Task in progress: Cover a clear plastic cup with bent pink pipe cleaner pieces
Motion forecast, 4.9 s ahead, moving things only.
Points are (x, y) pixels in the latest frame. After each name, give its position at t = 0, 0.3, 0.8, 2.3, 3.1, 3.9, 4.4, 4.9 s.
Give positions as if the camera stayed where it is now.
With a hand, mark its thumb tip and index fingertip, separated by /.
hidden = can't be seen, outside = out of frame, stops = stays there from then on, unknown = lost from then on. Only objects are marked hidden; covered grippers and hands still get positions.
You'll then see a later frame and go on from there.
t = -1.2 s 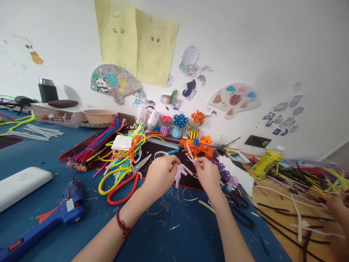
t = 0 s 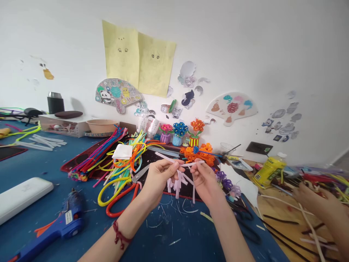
pink pipe cleaner piece: (181, 164) (185, 173) (190, 175) (193, 173) (192, 169) stops
left hand: (182, 164)/(184, 165) (188, 170)/(189, 181) (195, 181)/(189, 197) (193, 173)/(184, 193) (187, 175)/(185, 174) (185, 175)/(184, 178) (184, 175)/(183, 177) (182, 174)/(183, 176)
right hand: (196, 164)/(195, 162) (198, 165)/(195, 169) (195, 171)/(195, 177) (194, 171)/(190, 173) (195, 163)/(194, 167) (193, 164)/(192, 169) (194, 164)/(192, 167) (195, 163)/(192, 166)

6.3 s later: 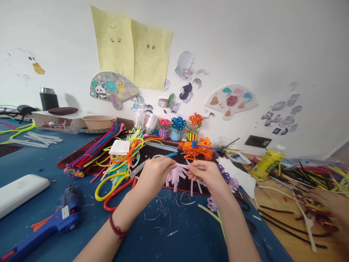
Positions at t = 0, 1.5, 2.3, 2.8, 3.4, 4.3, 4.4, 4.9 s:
left hand: (175, 165)/(176, 168) (174, 167)/(177, 171) (173, 166)/(171, 169) (181, 166)/(180, 170) (180, 169)/(180, 171) (174, 159)/(172, 164) (172, 157)/(170, 162) (175, 167)/(176, 169)
right hand: (188, 166)/(188, 168) (183, 167)/(182, 167) (179, 167)/(178, 171) (180, 166)/(180, 171) (180, 168)/(179, 172) (180, 165)/(180, 170) (182, 164)/(181, 170) (187, 161)/(187, 165)

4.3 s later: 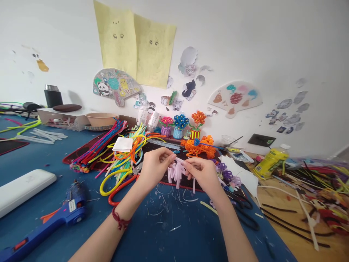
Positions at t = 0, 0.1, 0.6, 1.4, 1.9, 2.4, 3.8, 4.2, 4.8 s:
pink pipe cleaner piece: (201, 182) (201, 182) (201, 182) (193, 162) (193, 166) (177, 159) (187, 166) (193, 164) (193, 162)
left hand: (177, 157)/(175, 161) (175, 154)/(173, 159) (178, 164)/(179, 167) (174, 165)/(171, 170) (175, 166)/(171, 171) (182, 160)/(181, 164) (191, 166)/(189, 180) (193, 174)/(186, 189) (192, 169)/(192, 182)
right hand: (183, 162)/(182, 167) (185, 161)/(184, 167) (190, 159)/(190, 163) (199, 170)/(198, 173) (198, 172)/(198, 176) (180, 166)/(180, 168) (197, 156)/(192, 160) (194, 161)/(186, 163) (192, 157)/(189, 161)

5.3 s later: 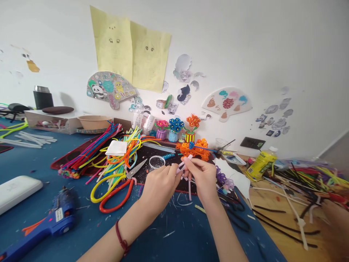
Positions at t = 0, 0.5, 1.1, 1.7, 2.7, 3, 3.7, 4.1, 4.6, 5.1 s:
pink pipe cleaner piece: (184, 163) (184, 163) (185, 163) (182, 161) (179, 168) (179, 172) (175, 165) (175, 165) (177, 169) (176, 170)
left hand: (180, 172)/(177, 174) (177, 173)/(177, 176) (171, 175)/(175, 180) (175, 162)/(175, 171) (178, 169)/(180, 167) (177, 169)/(180, 172) (170, 165)/(171, 169) (173, 162)/(173, 166) (178, 169)/(177, 169) (178, 166)/(176, 168)
right hand: (184, 159)/(183, 168) (184, 159)/(184, 169) (187, 158)/(186, 167) (189, 159)/(189, 160) (178, 168)/(179, 176) (179, 170)/(178, 178) (178, 167)/(176, 172) stops

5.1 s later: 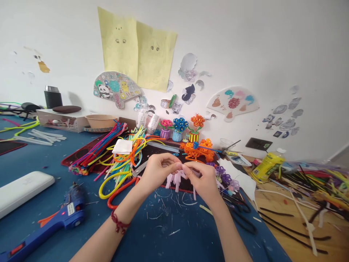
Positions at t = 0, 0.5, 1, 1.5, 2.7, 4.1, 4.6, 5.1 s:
pink pipe cleaner piece: (194, 192) (194, 192) (194, 184) (190, 167) (182, 160) (190, 169) (195, 173) (196, 166)
left hand: (184, 166)/(182, 168) (179, 163)/(177, 168) (176, 174)/(174, 181) (183, 173)/(179, 179) (185, 160)/(182, 164) (194, 172)/(192, 185) (193, 167)/(197, 186) (196, 173)/(191, 194)
right hand: (184, 167)/(182, 173) (185, 165)/(181, 172) (194, 180)/(197, 185) (191, 167)/(192, 174) (199, 160)/(194, 158) (194, 161)/(189, 166) (198, 160)/(194, 166) (193, 164)/(188, 171)

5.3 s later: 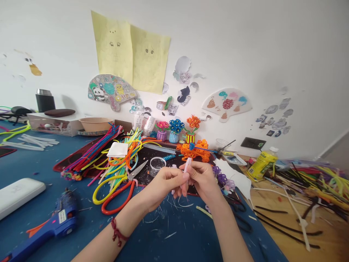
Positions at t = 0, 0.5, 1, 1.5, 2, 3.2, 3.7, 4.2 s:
left hand: (190, 174)/(185, 195) (190, 172)/(185, 192) (183, 173)/(180, 174) (181, 174)/(180, 177) (182, 175)/(176, 182) (182, 177)/(178, 183) (174, 177)/(177, 184) (182, 174)/(178, 180)
right hand: (186, 166)/(181, 169) (191, 162)/(187, 167) (187, 160)/(186, 166) (188, 159)/(188, 165) (189, 159)/(188, 165) (191, 158)/(190, 166) (191, 158)/(191, 165) (193, 158)/(190, 162)

